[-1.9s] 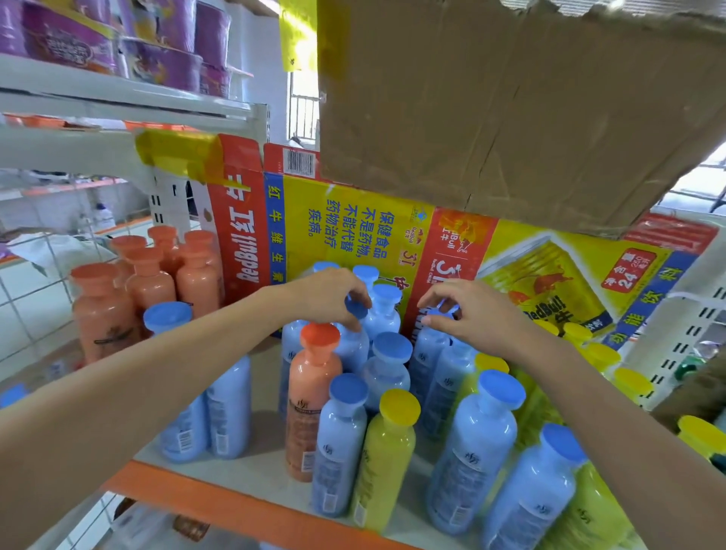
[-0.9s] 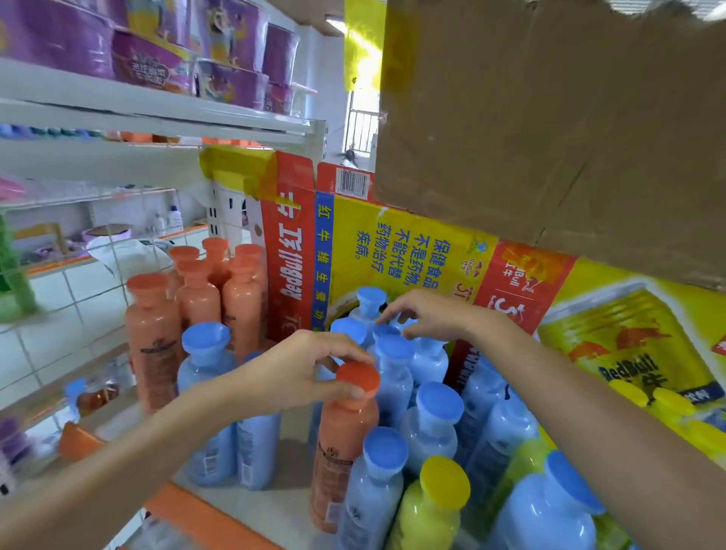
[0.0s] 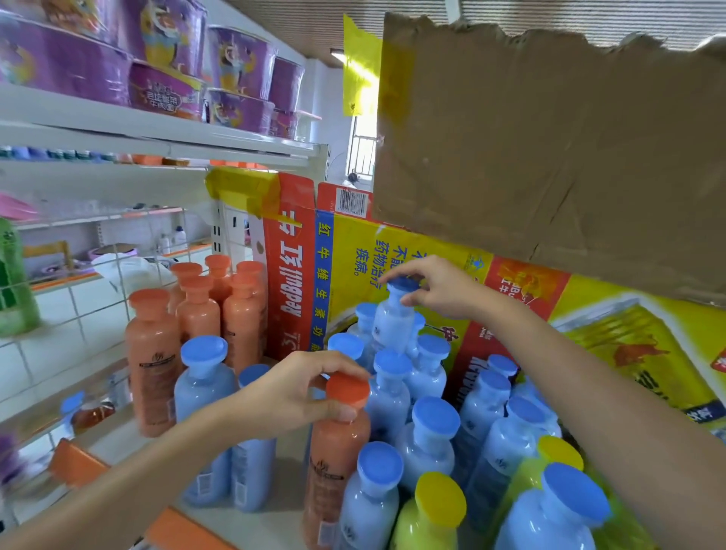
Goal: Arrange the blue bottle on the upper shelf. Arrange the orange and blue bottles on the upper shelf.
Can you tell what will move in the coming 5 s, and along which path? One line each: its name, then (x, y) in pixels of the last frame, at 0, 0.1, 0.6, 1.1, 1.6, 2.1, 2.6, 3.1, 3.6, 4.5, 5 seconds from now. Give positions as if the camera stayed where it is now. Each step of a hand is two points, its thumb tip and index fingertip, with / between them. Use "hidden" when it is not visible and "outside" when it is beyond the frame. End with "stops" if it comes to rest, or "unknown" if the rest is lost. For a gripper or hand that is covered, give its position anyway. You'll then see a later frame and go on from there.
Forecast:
orange bottle: (337, 459) (336, 461) (308, 412) (178, 446) (54, 438) (96, 387) (125, 398) (133, 399) (139, 412) stops
small blue bottle: (394, 323) (396, 313) (405, 249) (304, 325) (138, 491) (143, 476) (158, 468) (161, 459) (208, 519) (604, 541) (544, 430)
left hand: (363, 414)/(380, 373) (362, 411)/(378, 371) (331, 332)/(343, 301) (191, 317)/(221, 276) (93, 342)/(89, 306) (121, 311)/(114, 289) (155, 328)/(152, 309) (158, 336)/(165, 314) (188, 349)/(200, 315) (456, 447)/(457, 394) (469, 460)/(466, 409)
right hand: (397, 300)/(376, 282) (404, 283)/(379, 265) (442, 182)/(406, 147) (368, 208)/(315, 159) (216, 366)/(145, 335) (195, 396)/(150, 360) (198, 401)/(166, 366) (200, 393)/(174, 357) (254, 440)/(234, 392) (650, 408)/(608, 331) (566, 348)/(548, 305)

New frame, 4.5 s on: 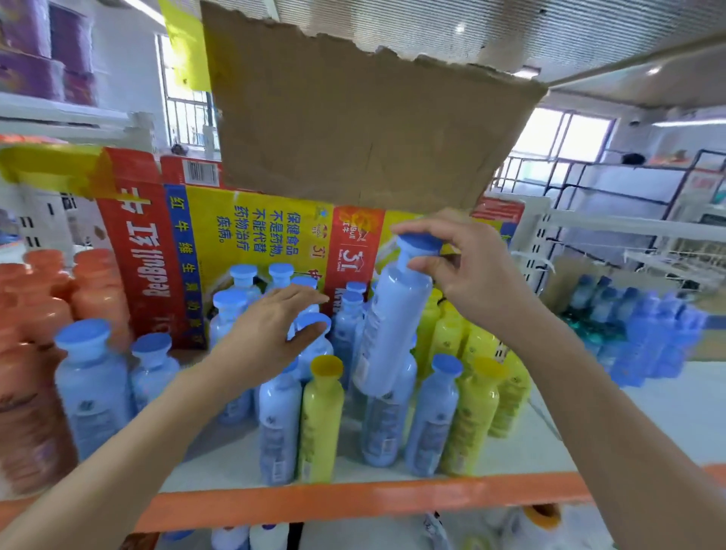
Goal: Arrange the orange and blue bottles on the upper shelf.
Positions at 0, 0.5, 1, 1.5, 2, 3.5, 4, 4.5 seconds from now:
small blue bottle: (392, 318) (373, 299) (360, 363) (356, 366) stops
small blue bottle: (279, 425) (279, 425) (279, 425) (279, 425) (279, 425) (304, 411) (341, 385) (373, 266)
yellow bottle: (321, 420) (321, 420) (321, 420) (321, 420) (321, 420) (365, 413) (418, 414) (433, 373)
left hand: (327, 321)/(325, 301) (339, 332)/(334, 314) (338, 339)/(336, 314) (331, 338)/(336, 312) (303, 326)/(315, 306) (319, 367)/(318, 346) (356, 338)/(355, 315) (388, 196)/(393, 183)
right hand: (408, 260)/(386, 227) (381, 251)/(367, 228) (364, 336)/(352, 318) (355, 338)/(348, 318) (356, 310)/(350, 303) (362, 370)/(353, 340) (415, 368)/(407, 335) (431, 313)/(425, 281)

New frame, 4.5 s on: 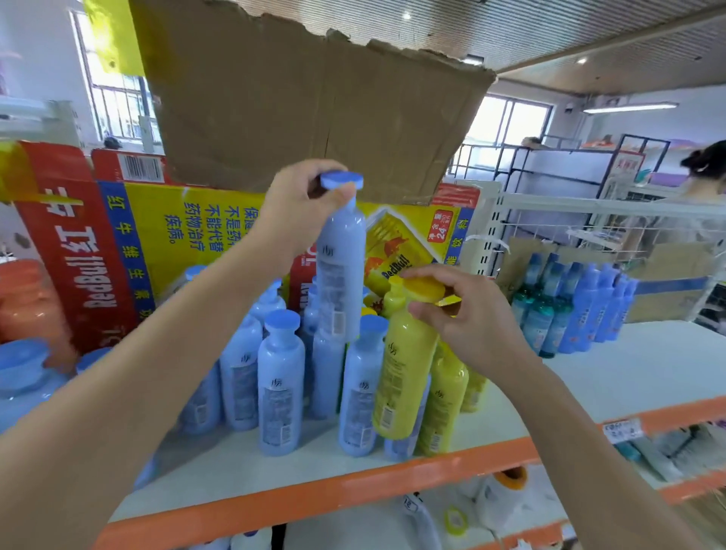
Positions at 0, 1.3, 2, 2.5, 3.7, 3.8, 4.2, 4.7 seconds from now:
small blue bottle: (340, 259) (401, 306) (394, 329) (395, 324) (408, 315) stops
yellow bottle: (406, 359) (505, 278) (502, 253) (468, 291) (457, 317) (463, 306) stops
left hand: (351, 185)/(355, 172) (392, 276)/(390, 272) (374, 306)/(372, 300) (388, 302)/(381, 290) (382, 288)/(379, 271) (376, 284)/(378, 271) (368, 314)/(381, 303) (372, 318)/(380, 309)
right hand: (401, 301)/(393, 270) (472, 230)/(472, 204) (486, 212)/(487, 186) (457, 267)/(453, 249) (445, 301)/(441, 286) (446, 295)/(439, 282) (408, 345)/(398, 325) (406, 362)/(390, 339)

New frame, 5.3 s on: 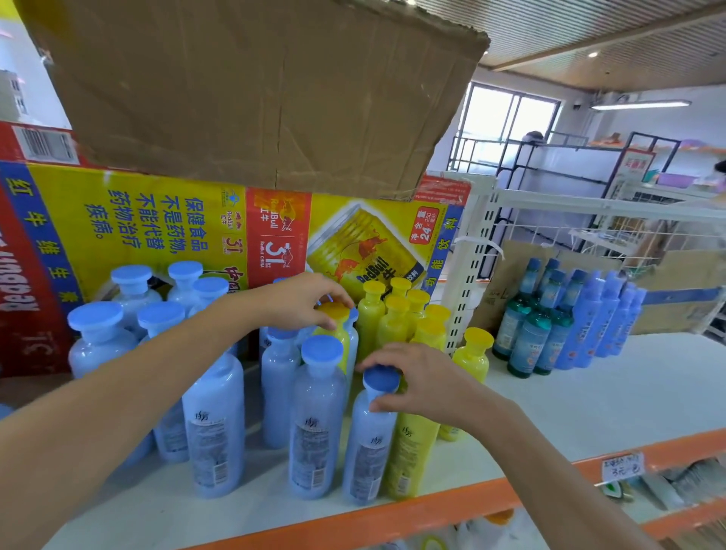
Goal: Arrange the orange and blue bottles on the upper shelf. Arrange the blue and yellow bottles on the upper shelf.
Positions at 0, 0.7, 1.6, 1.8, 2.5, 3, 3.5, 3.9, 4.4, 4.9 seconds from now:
yellow bottle: (336, 335) (396, 339) (417, 397) (418, 397) (410, 396) stops
yellow bottle: (411, 445) (416, 431) (451, 420) (452, 421) (445, 424) stops
large blue bottle: (315, 417) (315, 417) (315, 417) (315, 417) (315, 417) (317, 418) (287, 424) (254, 447) (187, 471) (90, 440)
small blue bottle: (371, 435) (371, 435) (371, 435) (371, 435) (371, 435) (370, 435) (342, 399) (327, 401) (313, 415) (313, 415)
left hand: (341, 326)/(357, 305) (410, 309)/(427, 289) (433, 364)/(449, 342) (433, 365)/(447, 338) (354, 325)/(360, 318) (337, 370)/(339, 332) (306, 363)/(304, 326) (273, 378)/(273, 337) (202, 394)/(194, 342) (111, 359)/(101, 316)
right hand: (361, 401)/(351, 364) (408, 392)/(400, 359) (448, 373)/(441, 347) (446, 381)/(443, 349) (389, 378)/(385, 338) (367, 395)/(357, 365) (337, 359)/(329, 330) (319, 361)/(311, 328) (295, 370)/(283, 314) (218, 376)/(211, 315)

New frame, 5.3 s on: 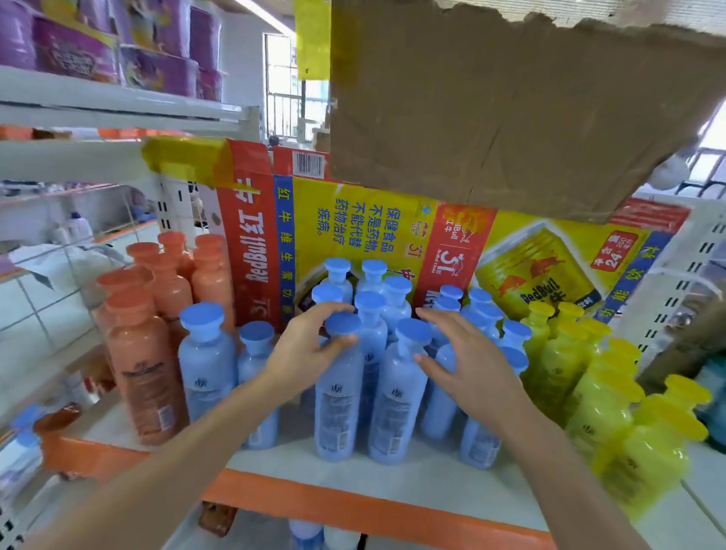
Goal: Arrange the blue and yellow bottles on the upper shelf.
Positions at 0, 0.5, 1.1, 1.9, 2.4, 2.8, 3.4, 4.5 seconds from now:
large blue bottle: (208, 365) (208, 365) (209, 382) (219, 381) (288, 393) (295, 389) (292, 394) (292, 394)
small blue bottle: (259, 386) (259, 386) (259, 386) (260, 376) (356, 430) (390, 457) (428, 456) (475, 432)
left hand: (355, 334)/(355, 308) (360, 346)/(356, 310) (209, 320)/(215, 295) (225, 325)/(222, 292) (298, 335)/(293, 300) (305, 330)/(304, 305) (327, 345)/(341, 308) (427, 372)/(428, 330)
right hand: (411, 349)/(412, 303) (393, 339)/(390, 295) (248, 342)/(242, 304) (259, 323)/(262, 293) (354, 371)/(351, 337) (389, 400)/(387, 363) (432, 402)/(432, 366) (480, 389)/(471, 362)

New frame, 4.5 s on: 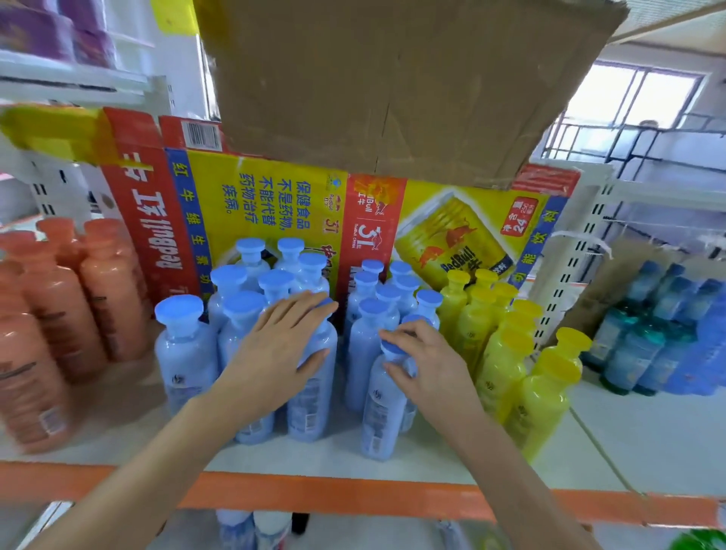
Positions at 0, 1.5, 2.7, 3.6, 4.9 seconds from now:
yellow bottle: (537, 408) (537, 408) (537, 408) (559, 372) (513, 326)
yellow bottle: (565, 352) (565, 352) (565, 352) (589, 358) (538, 332)
left hand: (326, 345)/(331, 303) (335, 531)/(333, 439) (583, 391)/(563, 345) (597, 332)/(598, 308) (544, 293)/(535, 279)
right hand: (383, 357)/(378, 331) (497, 548)/(495, 468) (601, 389)/(593, 343) (589, 332)/(582, 304) (537, 351)/(541, 320)

